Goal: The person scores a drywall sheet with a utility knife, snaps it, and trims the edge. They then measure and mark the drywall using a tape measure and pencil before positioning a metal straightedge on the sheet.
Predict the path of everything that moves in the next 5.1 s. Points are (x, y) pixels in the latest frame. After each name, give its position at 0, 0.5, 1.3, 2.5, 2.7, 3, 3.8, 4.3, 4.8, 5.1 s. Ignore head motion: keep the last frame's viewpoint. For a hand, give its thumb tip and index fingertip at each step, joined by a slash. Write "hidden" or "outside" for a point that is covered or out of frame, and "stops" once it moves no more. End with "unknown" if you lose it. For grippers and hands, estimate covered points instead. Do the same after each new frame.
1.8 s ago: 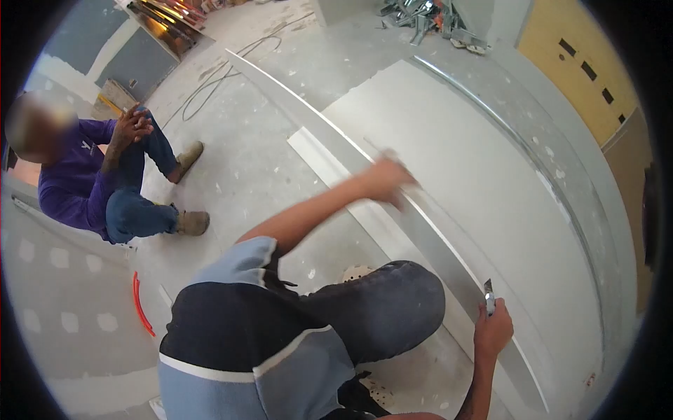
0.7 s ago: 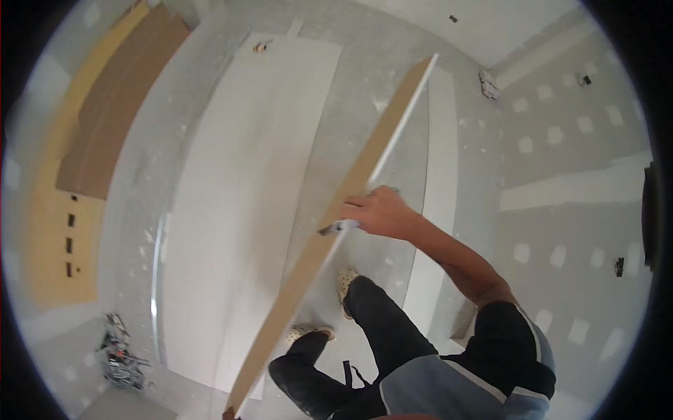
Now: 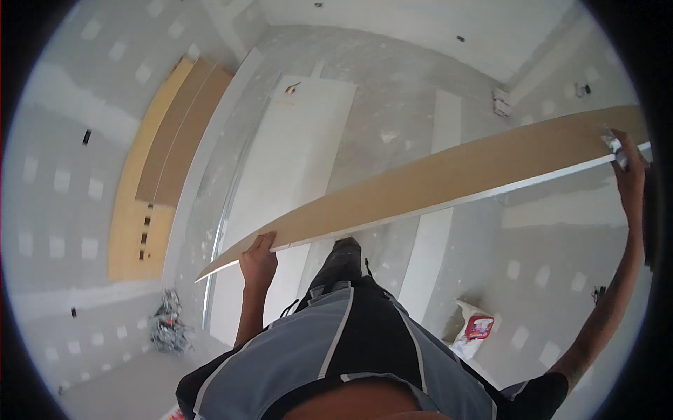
utility knife: (615, 148) hidden (457, 374) (427, 318) (427, 318) (426, 316) (399, 260) (375, 141) (375, 102) (375, 85)
long cut drywall strip: (421, 187) (504, 167) (457, 302) (431, 248) (429, 242) (427, 239) (416, 286) stops
left hand: (268, 247)/(274, 231) (349, 122)/(363, 114) (450, 183)/(453, 185) (444, 209)/(444, 209) (443, 212)/(443, 212) (443, 217)/(444, 216) (422, 228)/(427, 232) (476, 223)/(478, 219) (386, 189)/(389, 192) (357, 198)/(360, 201)

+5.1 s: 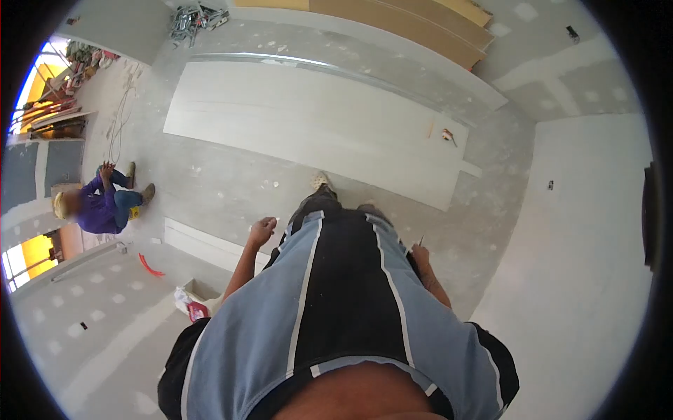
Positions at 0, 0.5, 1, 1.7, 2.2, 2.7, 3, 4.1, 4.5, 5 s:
utility knife: (420, 244) (423, 210) (424, 168) hidden hidden (430, 229) (485, 257) hidden hidden hidden
left hand: (274, 217)/(275, 218) (242, 216)/(245, 217) (282, 229)/(287, 233) (268, 207)/(268, 205) (294, 265)/(294, 269) (308, 263)/(311, 265) (355, 254)/(349, 255) (486, 141)/(475, 152) (522, 179)/(513, 190) (540, 204)/(535, 212)
right hand: (412, 243)/(413, 248) (401, 213)/(405, 218) (417, 157)/(420, 166) (397, 196)/(398, 197) (408, 221)/(414, 222) (425, 225)/(427, 228) (479, 255)/(477, 263) (521, 148)/(522, 153) (523, 143)/(521, 140) (536, 152)/(531, 148)

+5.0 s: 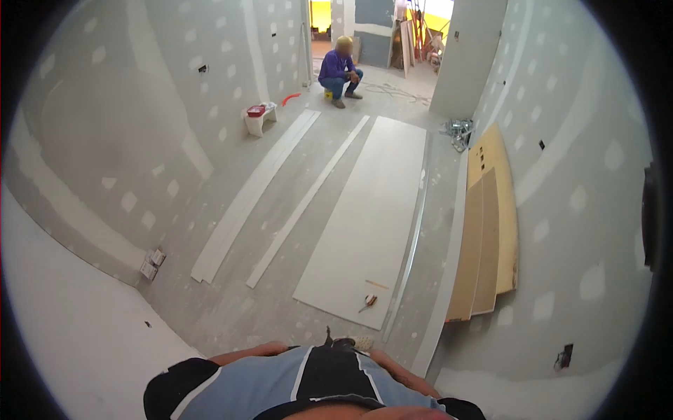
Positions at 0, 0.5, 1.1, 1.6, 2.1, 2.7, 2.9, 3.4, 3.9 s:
utility knife: hidden hidden hidden hidden hidden (377, 349) (377, 352) (387, 346) (393, 339)
left hand: (293, 351)/(282, 353) (264, 375)/(266, 380) (263, 376)/(263, 372) (263, 374)/(265, 380) (288, 361)/(285, 367) (301, 355)/(294, 360) (303, 351)/(296, 356) (320, 336)/(311, 338) (329, 335)/(319, 336)
right hand: (364, 360)/(368, 357) (345, 380)/(353, 379) (327, 382)/(336, 383) (339, 381)/(345, 379) (369, 358)/(376, 359) (375, 355)/(381, 354) (376, 355)/(383, 357) (379, 352)/(385, 355) (386, 345)/(392, 348)

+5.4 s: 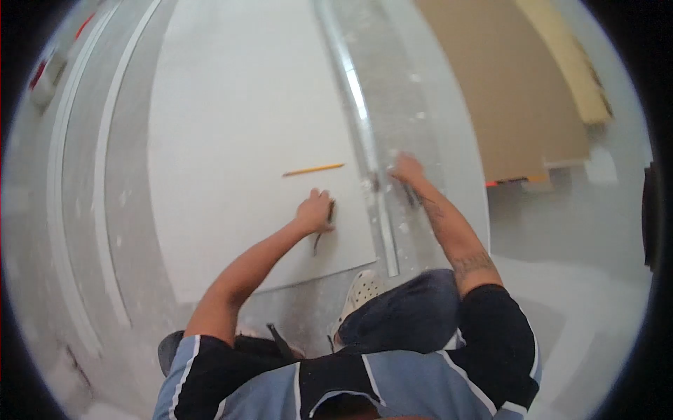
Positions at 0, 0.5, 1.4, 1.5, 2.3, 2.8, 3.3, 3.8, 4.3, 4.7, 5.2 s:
tape measure: (327, 212) (312, 241) (324, 196) (300, 186) (255, 197) (300, 198) (301, 196) (295, 198) stops
yellow pencil: (313, 169) (315, 171) (344, 129) (424, 96) (425, 90) (302, 148) (301, 148) (296, 154) (295, 159) stops
left hand: (333, 227)/(323, 194) (329, 224)/(327, 237) (336, 192)/(333, 189) (313, 183)/(307, 174) (275, 190)/(268, 189) (319, 187)/(318, 185) (315, 169)/(316, 177) (315, 171)/(312, 183) (317, 174)/(311, 184) stops
right hand: (389, 172)/(399, 162) (340, 175)/(339, 167) (349, 146)/(348, 153) (409, 110)/(402, 112) (408, 122)/(408, 125) (317, 163)/(324, 170) (313, 164)/(320, 172) (309, 162)/(314, 168) (314, 165)/(319, 171) stops

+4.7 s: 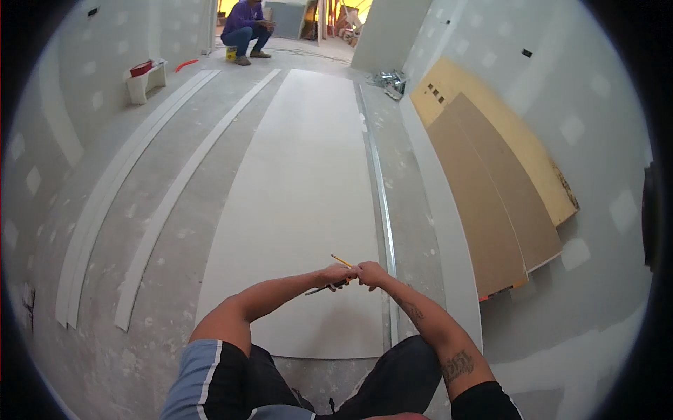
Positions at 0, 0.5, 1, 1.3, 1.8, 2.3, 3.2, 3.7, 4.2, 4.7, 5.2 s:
long white drywall plank: (444, 199) (444, 199) (444, 199) (444, 199) (444, 199) (444, 199) (502, 247) (490, 244) (490, 245) (480, 241) (444, 234)
tape measure: (339, 281) (339, 281) (337, 278) (316, 276) (320, 273) (288, 290) (278, 287) stops
yellow pencil: (344, 261) (343, 261) (364, 249) (438, 302) (464, 324) (463, 327) (461, 331) (468, 357) (473, 356) (467, 356) (449, 340)
left hand: (359, 269)/(350, 278) (358, 269)/(349, 278) (354, 271)/(349, 276) (334, 267)/(328, 272) (334, 266)/(327, 271) (298, 294)/(290, 275) (398, 297)/(385, 297) (438, 279)/(446, 290) (439, 276)/(445, 289) (434, 270)/(440, 283) (408, 241)/(413, 257)
right hand: (353, 266)/(357, 274) (354, 268)/(354, 272) (372, 252)/(380, 261) (444, 310)/(447, 309) (462, 335)/(464, 335) (468, 348)/(478, 344) (460, 353)/(466, 342) (458, 379)/(464, 370) (463, 380)/(467, 372) (456, 383)/(464, 372) (440, 369)/(447, 356)

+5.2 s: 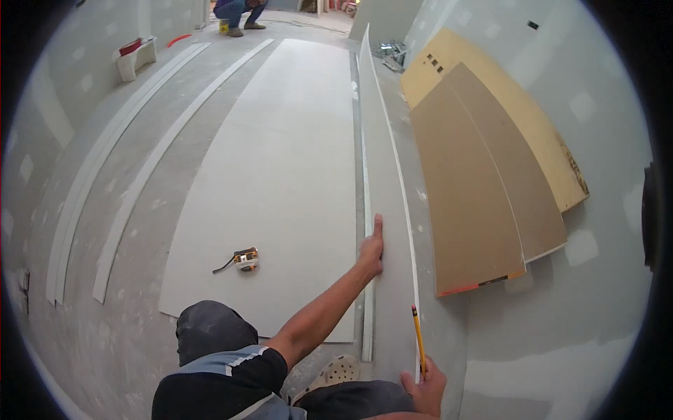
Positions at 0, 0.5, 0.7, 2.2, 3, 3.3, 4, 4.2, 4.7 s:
long white drywall plank: (389, 194) (330, 194) (315, 186) (270, 241) stops
tape measure: (246, 259) (246, 259) (246, 259) (219, 217) (312, 212) (310, 243) (273, 260) (273, 262) (305, 271)
yellow pencil: (419, 338) (367, 247) (347, 261) (304, 222) (312, 214) (301, 232) (263, 248) (256, 246) hidden
left hand: (378, 212)/(389, 232) (311, 165)/(311, 190) (300, 176)/(288, 197) (223, 218)/(213, 223) (272, 307)/(289, 297) (264, 303)/(280, 298) (257, 250)/(259, 251) (256, 250)/(257, 253) (223, 271)/(222, 269)
right hand: (403, 372)/(414, 357) (360, 287)/(365, 275) (333, 290)/(338, 280) (303, 230)/(302, 239) (307, 208)/(306, 214) (303, 238)/(310, 248) (269, 256)/(272, 260) (263, 255)/(266, 260) (290, 267)/(297, 273)

